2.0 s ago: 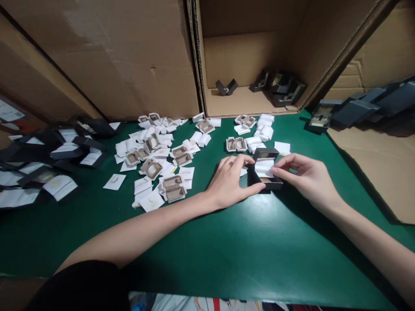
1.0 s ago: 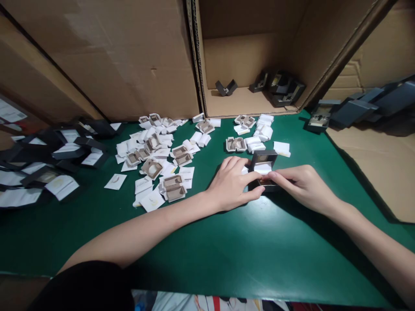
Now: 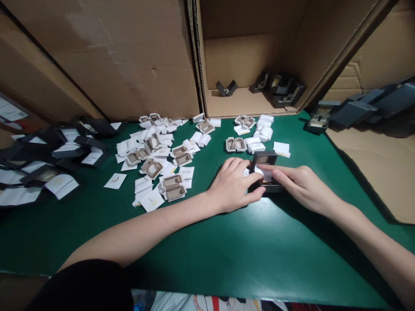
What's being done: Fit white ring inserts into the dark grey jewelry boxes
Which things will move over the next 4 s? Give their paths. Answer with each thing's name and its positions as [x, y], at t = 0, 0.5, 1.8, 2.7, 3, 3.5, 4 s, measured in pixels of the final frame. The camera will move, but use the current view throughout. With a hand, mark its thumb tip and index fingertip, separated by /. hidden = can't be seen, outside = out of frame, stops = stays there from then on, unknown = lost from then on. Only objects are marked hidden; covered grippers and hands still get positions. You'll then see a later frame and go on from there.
dark grey jewelry box: [266, 173] [266, 172] [256, 148] [258, 157] [259, 163] stops
white ring insert: [262, 175] [262, 174] [262, 176] [276, 156] [263, 171] stops
left hand: [264, 189]/[261, 180] [263, 189]/[260, 180] [259, 184]/[282, 154] [256, 180]/[249, 141] [256, 183]/[251, 142] [256, 185]/[255, 144] [254, 185]/[251, 149]
right hand: [273, 173]/[261, 172] [283, 161]/[277, 160] [274, 185]/[274, 174] [281, 168]/[281, 153] [270, 181]/[265, 169] [268, 183]/[264, 169] [269, 183]/[267, 171]

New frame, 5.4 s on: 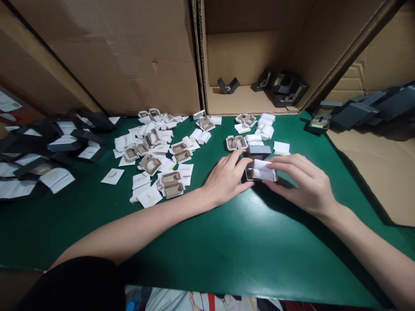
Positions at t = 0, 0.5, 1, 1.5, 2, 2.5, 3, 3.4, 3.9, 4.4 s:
dark grey jewelry box: [260, 163] [259, 164] [259, 163] [258, 164] [261, 164] [263, 163] [266, 162] [267, 162] stops
white ring insert: [263, 171] [261, 172] [260, 173] [258, 172] [257, 174] [259, 173] [257, 175] [254, 175] [258, 175] hidden
left hand: [252, 183]/[251, 165] [252, 183]/[252, 162] [253, 184]/[252, 165] [254, 184]/[258, 160] [254, 184]/[260, 161] [254, 181]/[263, 160] [251, 176]/[255, 171] [255, 181]/[257, 173] [253, 179]/[256, 176] [253, 179]/[256, 181]
right hand: [267, 180]/[266, 171] [265, 183]/[262, 167] [264, 182]/[261, 166] [263, 181]/[257, 167] [261, 183]/[257, 168] [277, 176]/[267, 167] [271, 175]/[264, 173] [269, 178]/[263, 176] [266, 178]/[267, 182] [267, 179]/[268, 183]

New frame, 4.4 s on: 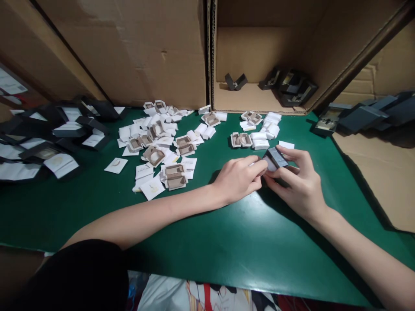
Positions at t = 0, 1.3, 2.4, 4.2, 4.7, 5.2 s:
dark grey jewelry box: [274, 162] [272, 160] [270, 160] [262, 161] [235, 169] [236, 166]
white ring insert: hidden hidden hidden [252, 172] [234, 178] [235, 175]
left hand: [256, 175]/[259, 178] [262, 179]/[260, 178] [256, 181]/[265, 175] [249, 185]/[262, 174] [228, 185]/[242, 173] [227, 185]/[240, 171]
right hand: [270, 176]/[271, 180] [270, 177]/[268, 176] [288, 171]/[282, 165] unknown

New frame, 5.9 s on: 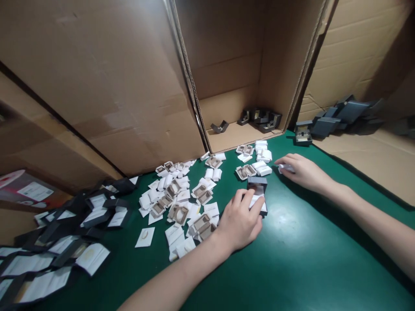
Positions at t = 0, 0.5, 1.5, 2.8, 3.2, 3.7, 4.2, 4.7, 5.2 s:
dark grey jewelry box: [257, 194] [258, 193] [264, 198] [264, 198] [268, 201] stops
white ring insert: [259, 203] [260, 201] hidden [268, 206] stops
white lid liner: hidden hidden [211, 209] [274, 179] [267, 186] [261, 192] stops
flat white liner card: [284, 168] [268, 169] [285, 167] stops
left hand: [259, 216]/[264, 200] [262, 216]/[264, 199] [264, 218]/[266, 204] [265, 217]/[278, 212] [272, 221]/[274, 202] [273, 217]/[252, 179] [272, 217]/[254, 181] [271, 215]/[263, 192] [272, 216]/[261, 189]
right hand: [280, 169]/[276, 166] [274, 165]/[267, 167] [214, 214]/[210, 213] [279, 175]/[272, 169] [274, 181]/[275, 183] [269, 189]/[267, 190] [271, 189]/[268, 189] [272, 189]/[271, 193] [272, 190]/[268, 188]

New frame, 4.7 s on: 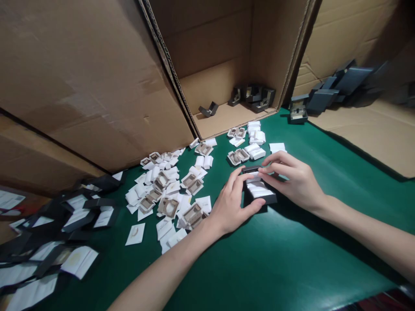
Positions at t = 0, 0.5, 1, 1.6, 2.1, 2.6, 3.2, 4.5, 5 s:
dark grey jewelry box: [259, 187] [260, 187] [260, 187] [260, 187] [260, 187] [262, 192] [230, 197] hidden [115, 185]
white ring insert: [261, 190] [261, 191] [262, 190] [262, 191] [263, 191] [265, 196] [231, 207] hidden [121, 185]
left hand: [264, 201]/[255, 177] [265, 202]/[253, 175] [265, 202]/[255, 176] [265, 203]/[258, 181] [265, 204]/[256, 184] [270, 208]/[261, 187] [222, 186]/[235, 179] [131, 166]/[127, 153] [163, 165]/[147, 157]
right hand: [264, 174]/[264, 178] [265, 175]/[260, 174] [271, 176]/[257, 182] [271, 175]/[258, 184] [272, 173]/[256, 180] [272, 169]/[261, 171] [270, 173]/[263, 177] [266, 192]/[253, 190] unknown

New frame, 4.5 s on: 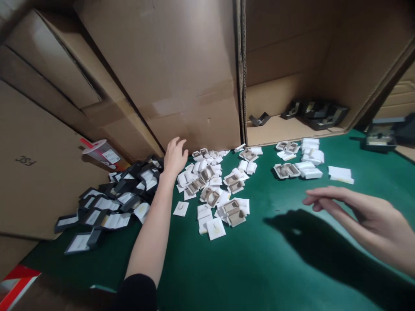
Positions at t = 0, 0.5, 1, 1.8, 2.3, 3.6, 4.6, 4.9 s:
flat white liner card: [340, 175] [340, 175] [340, 175] [340, 175] [340, 175] [325, 181] [316, 199] [317, 202]
dark grey jewelry box: [381, 136] [381, 136] [381, 136] [364, 146] [283, 189] [293, 187] [299, 197] [299, 198]
left hand: [188, 151]/[187, 140] [210, 157]/[198, 147] [215, 159]/[213, 149] [220, 156]/[221, 157] [239, 186]/[242, 178] [283, 219]/[303, 205] [293, 219]/[303, 216] [295, 220]/[302, 219]

